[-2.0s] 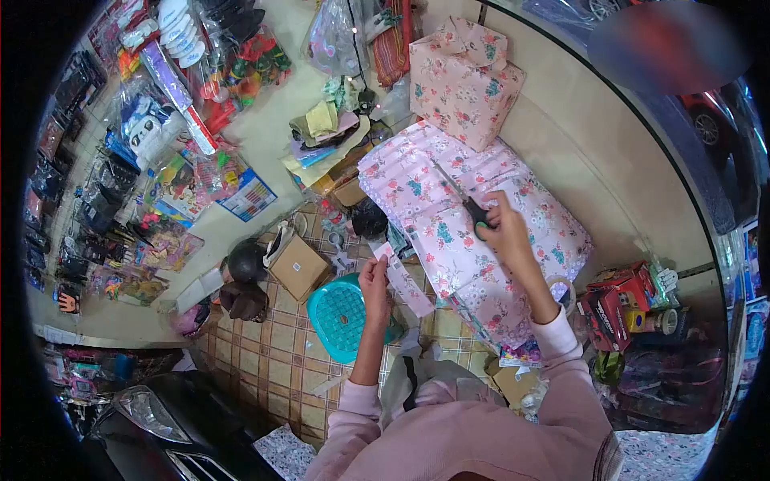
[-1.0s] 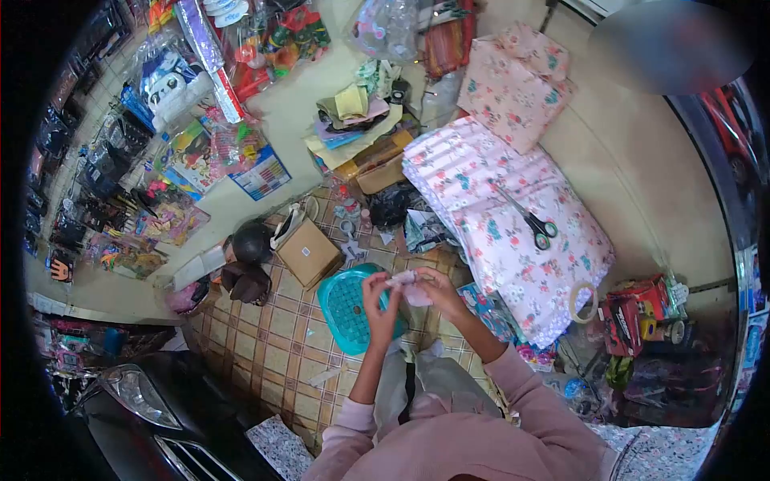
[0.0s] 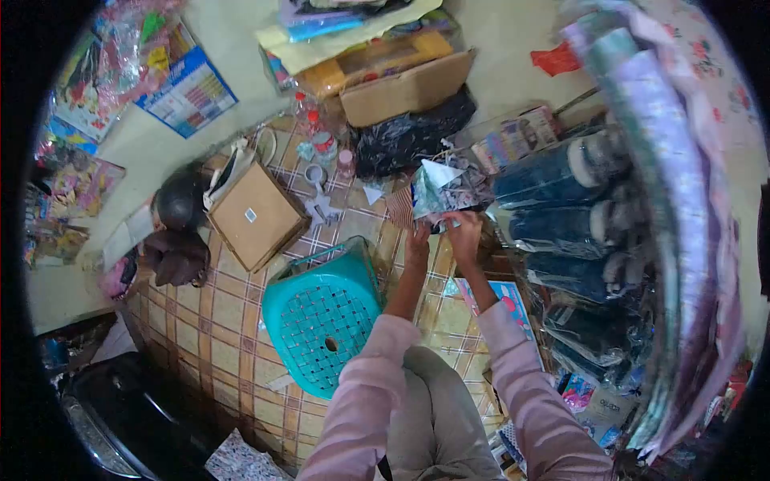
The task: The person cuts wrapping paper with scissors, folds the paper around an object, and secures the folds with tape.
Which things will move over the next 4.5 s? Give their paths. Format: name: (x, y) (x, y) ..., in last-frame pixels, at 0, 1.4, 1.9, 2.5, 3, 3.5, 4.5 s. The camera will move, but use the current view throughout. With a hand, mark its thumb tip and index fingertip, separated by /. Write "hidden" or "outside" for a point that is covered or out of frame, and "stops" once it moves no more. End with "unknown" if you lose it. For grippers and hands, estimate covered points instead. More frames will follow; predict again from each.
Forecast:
black and green scissors: (732, 294) (732, 294) (732, 294) (732, 294) (732, 294) (735, 300) (746, 314)
folded pink floral wrapping paper: (721, 341) (721, 341) (721, 341) (721, 341) (721, 341) (720, 342) (746, 331)
striped bag of paper scraps: (438, 192) (419, 204) (421, 209) (438, 235) stops
left hand: (417, 243)/(416, 229) (389, 255)/(390, 242) (391, 251)/(388, 238) (463, 476)/(441, 380) unknown
right hand: (448, 218)/(445, 214) (395, 230)/(396, 227) (395, 247)/(399, 242) (423, 350)/(405, 327) unknown

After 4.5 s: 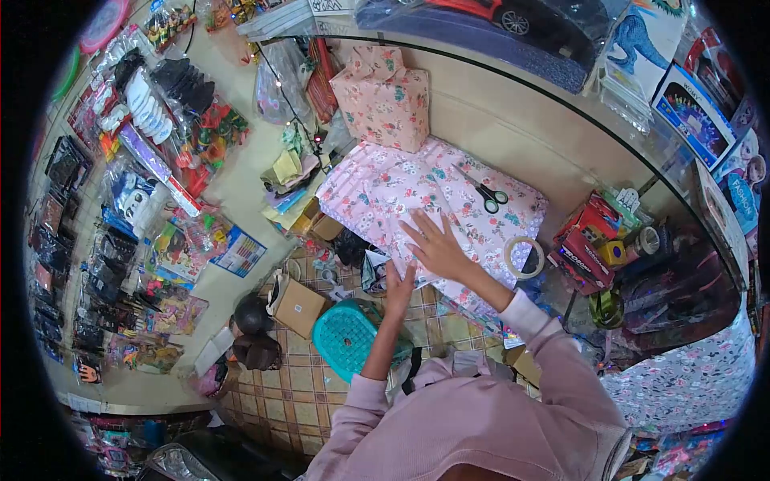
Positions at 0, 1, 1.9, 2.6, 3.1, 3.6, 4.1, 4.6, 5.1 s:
clear tape roll: (523, 257) (523, 257) (523, 257) (523, 257) (523, 257) (525, 255) (499, 250) (413, 293) (388, 295)
folded pink floral wrapping paper: (411, 214) (425, 215) (434, 215) (435, 211) stops
left hand: (412, 263)/(404, 254) (424, 271)/(419, 250) (424, 269)/(420, 250) (434, 262)/(425, 235) (456, 282)/(447, 252) (454, 276)/(448, 253) (457, 277)/(448, 251) (439, 336)/(390, 265) (335, 312)/(379, 267)
right hand: (411, 248)/(403, 222) (448, 278)/(435, 261) (464, 278)/(455, 266) (462, 271)/(449, 262) (470, 271)/(458, 257) (501, 273)/(500, 255) (507, 280)/(507, 269) (450, 321)/(439, 314) (444, 305)/(436, 286)

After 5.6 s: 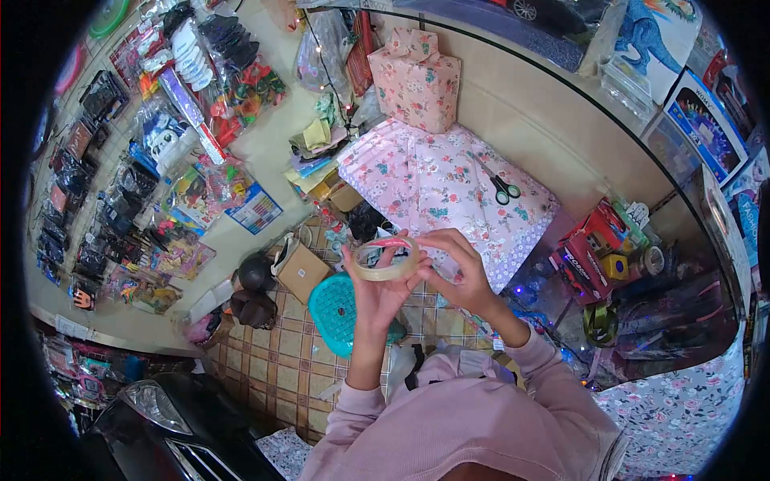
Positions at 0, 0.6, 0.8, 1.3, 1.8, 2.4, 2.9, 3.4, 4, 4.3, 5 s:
clear tape roll: (385, 257) (382, 263) (377, 255) (373, 225) (372, 209) (383, 206) (382, 208) (379, 213) (378, 210) (380, 208) (381, 203)
left hand: (341, 248)/(402, 233) (374, 264)/(362, 230) (375, 273)/(357, 227) (389, 257)/(361, 197) (391, 237)/(361, 184) (395, 232)/(372, 183) (398, 235)/(370, 184) (395, 237)/(367, 190) (394, 236)/(366, 190) (396, 233)/(366, 187) (381, 217)/(355, 183)
right hand: (423, 272)/(420, 243) (398, 297)/(392, 281) (388, 278)/(384, 277) (379, 239)/(368, 242) (384, 223)/(371, 224) (393, 221)/(383, 224) (393, 219)/(384, 229) (391, 223)/(382, 231) (387, 214)/(373, 223) (392, 219)/(383, 229) (385, 233)/(377, 214)

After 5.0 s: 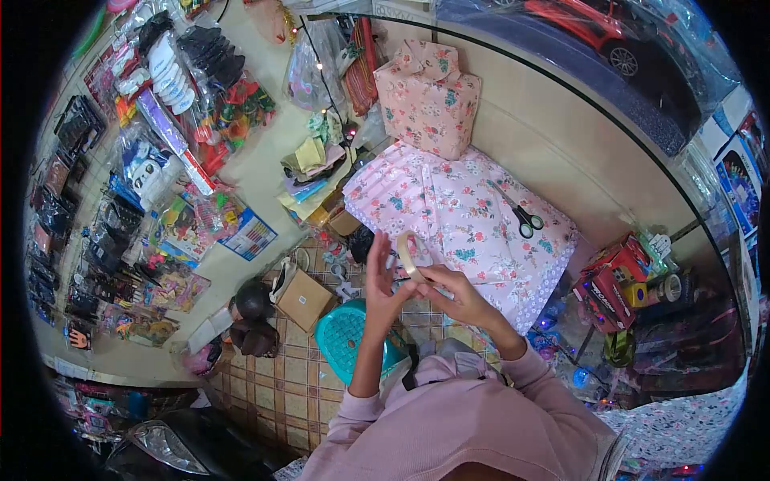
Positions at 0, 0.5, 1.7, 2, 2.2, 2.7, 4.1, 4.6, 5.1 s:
clear tape roll: (411, 257) (427, 253) (470, 272) (498, 276) (515, 277) (521, 276) (538, 291) (534, 278) (541, 276)
left hand: (414, 276)/(379, 235) (404, 272)/(399, 259) (431, 269)/(436, 270) (441, 271)/(448, 273) (439, 273)/(444, 275) (421, 272)/(429, 274) (429, 296)/(428, 296) (424, 281)/(424, 282) (440, 287)/(439, 288)
right hand: (420, 295)/(409, 272) (422, 292)/(415, 269) (477, 276)/(481, 279) (525, 276)/(515, 287) (515, 282)/(516, 284) (522, 292)/(522, 282) (542, 299)/(536, 286) (560, 276)/(546, 262) (537, 283)/(526, 278)

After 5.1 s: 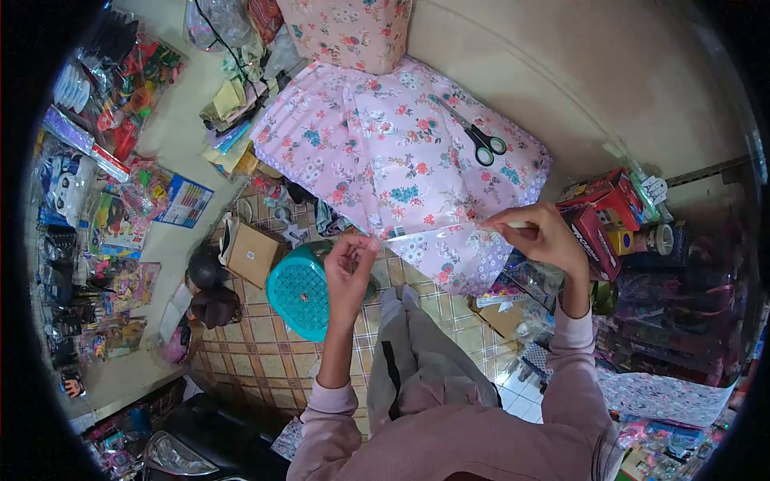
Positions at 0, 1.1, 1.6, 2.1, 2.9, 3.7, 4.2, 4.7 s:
left hand: (376, 245)/(375, 246) (372, 241)/(369, 242) (371, 245)/(368, 241) (372, 244)/(370, 244) (373, 244)/(369, 246) (376, 240)/(372, 245) (377, 241)/(364, 242) (378, 254)/(397, 228)
right hand: (505, 234)/(491, 226) (509, 221)/(495, 219) (507, 222)/(494, 220) (510, 220)/(496, 219) (499, 217)/(489, 216) stops

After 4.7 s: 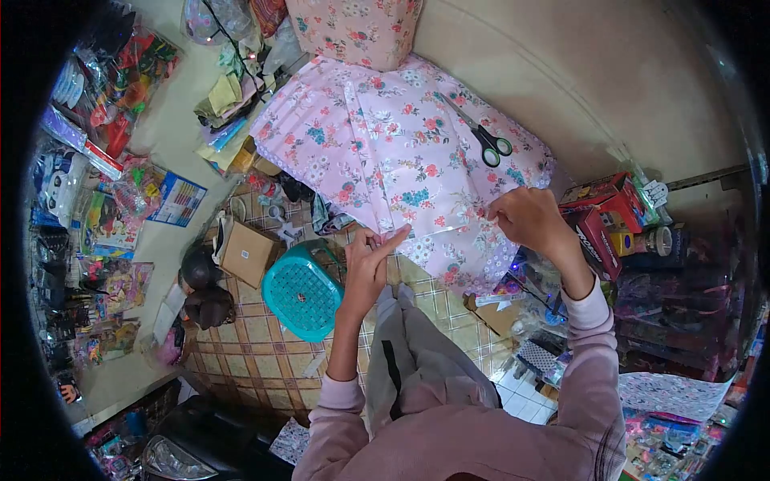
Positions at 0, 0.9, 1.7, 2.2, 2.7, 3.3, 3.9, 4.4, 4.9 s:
black and green scissors: (481, 135) (481, 135) (481, 135) (481, 135) (481, 135) (481, 135) (481, 135) (479, 143) (504, 258)
clear tape roll: hidden hidden (502, 213) (509, 216) (516, 219) (519, 229) (513, 227) stops
folded pink floral wrapping paper: (416, 165) (405, 160) (408, 161) (408, 157) (406, 157) (413, 157) (410, 156) (407, 157) (402, 154)
left hand: (385, 256)/(406, 230) (362, 234)/(367, 221) (445, 261)/(459, 254) (440, 223)/(461, 223) (447, 227)/(451, 218) (464, 216)/(452, 198) (463, 218)/(447, 204) (458, 223)/(443, 209) (448, 223)/(434, 211)
right hand: (504, 216)/(497, 216) (480, 218)/(473, 218) (494, 224)/(486, 212) (497, 216)/(494, 209) (502, 234)/(498, 217) (513, 225)/(507, 212) (501, 186)/(504, 166) (488, 158)/(492, 135) (509, 293)/(485, 269)

